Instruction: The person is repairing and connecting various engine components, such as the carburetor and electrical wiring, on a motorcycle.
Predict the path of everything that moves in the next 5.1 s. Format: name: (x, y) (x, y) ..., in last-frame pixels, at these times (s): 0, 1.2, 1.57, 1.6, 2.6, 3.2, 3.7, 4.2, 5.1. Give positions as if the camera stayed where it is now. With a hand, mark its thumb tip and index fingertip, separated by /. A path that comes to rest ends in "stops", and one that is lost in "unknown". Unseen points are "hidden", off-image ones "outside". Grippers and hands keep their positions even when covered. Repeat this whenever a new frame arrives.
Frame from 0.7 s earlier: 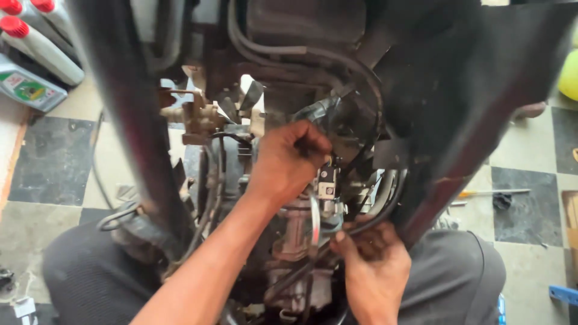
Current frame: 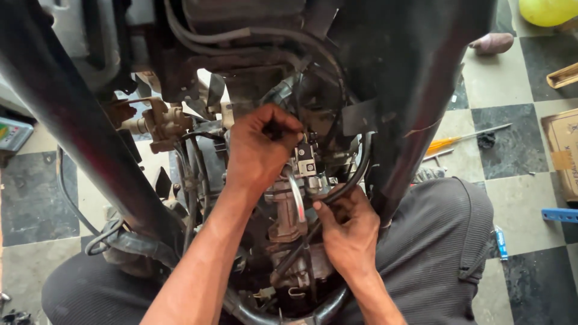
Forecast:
thin black throttle cable: (297, 101) (295, 93) (303, 90) (306, 89) (319, 88) (310, 89) (302, 93) (304, 92) (302, 107)
left hand: (298, 136)/(296, 131) (296, 131)/(296, 125) (297, 130)/(300, 123) (298, 131)/(300, 124) (333, 144)/(332, 130) (324, 148)/(316, 146) (330, 144)/(319, 141) (328, 142)/(322, 142) (295, 126)/(295, 130)
right hand: (319, 203)/(331, 194) (307, 205)/(312, 198) (310, 206)/(320, 195) (312, 207)/(323, 193) (332, 168)/(321, 152) (318, 150)/(323, 156) (321, 153)/(325, 159) (324, 154)/(322, 162) (329, 157)/(327, 152)

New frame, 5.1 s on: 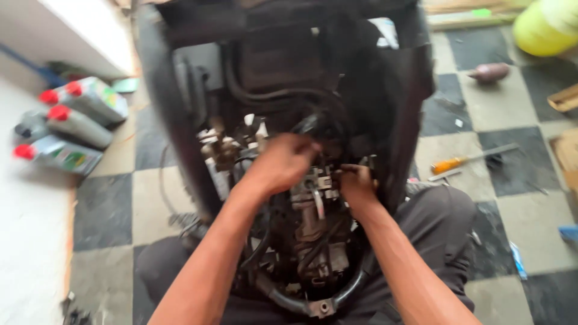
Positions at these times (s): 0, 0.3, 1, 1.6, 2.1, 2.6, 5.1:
black wiring harness with white connectors: (264, 230) (260, 244) (251, 281) (263, 191) (271, 238) (304, 217) (298, 246)
left hand: (314, 155)/(314, 156) (254, 185)/(254, 172) (264, 191)/(253, 185) (290, 110)/(296, 120) (260, 281)/(252, 252) (325, 263)/(302, 234) unknown
right hand: (340, 173)/(338, 168) (340, 189)/(336, 177) (338, 213)/(342, 194) (345, 251)/(348, 222) unknown

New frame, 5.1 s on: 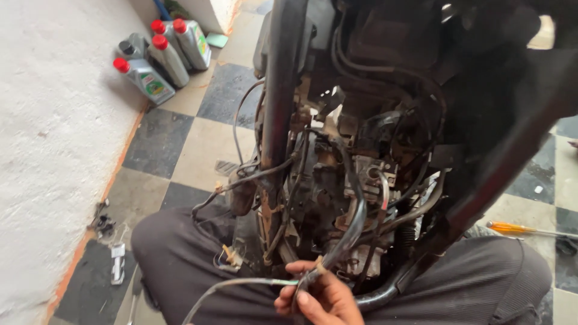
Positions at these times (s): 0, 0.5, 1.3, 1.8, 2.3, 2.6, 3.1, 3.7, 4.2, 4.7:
black wiring harness with white connectors: (348, 239) (305, 229) (283, 231) (277, 225) (302, 222) (294, 221) (301, 215) stops
thin dark rubber hose: hidden hidden hidden hidden (303, 206) (323, 214) (343, 209) (339, 215) (343, 222) (338, 220)
right hand: (301, 295)/(295, 268) (302, 308)/(279, 278) (297, 236)/(297, 204) (313, 201)/(312, 195) (292, 232)/(297, 209) (327, 224)/(324, 207) (351, 221)/(355, 214) (345, 230)/(359, 219) (352, 233)/(362, 220) (357, 245)/(370, 230)

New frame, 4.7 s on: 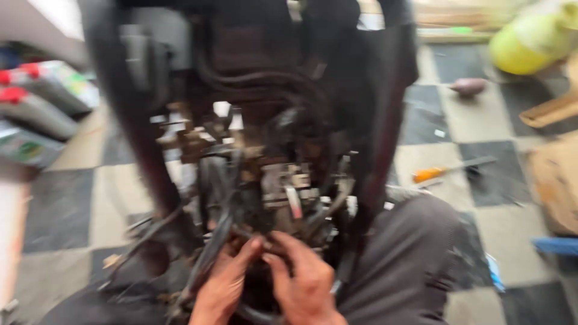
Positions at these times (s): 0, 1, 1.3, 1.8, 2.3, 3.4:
left hand: (255, 240)/(258, 238) (258, 211)/(249, 216) (259, 213)/(247, 220) (264, 214)/(250, 214) (262, 230)/(241, 214) (256, 213)/(256, 208)
right hand: (273, 257)/(280, 237) (303, 251)/(301, 244) (303, 251)/(302, 243) (304, 251)/(304, 242) (305, 255)/(303, 247) (304, 254)/(302, 247)

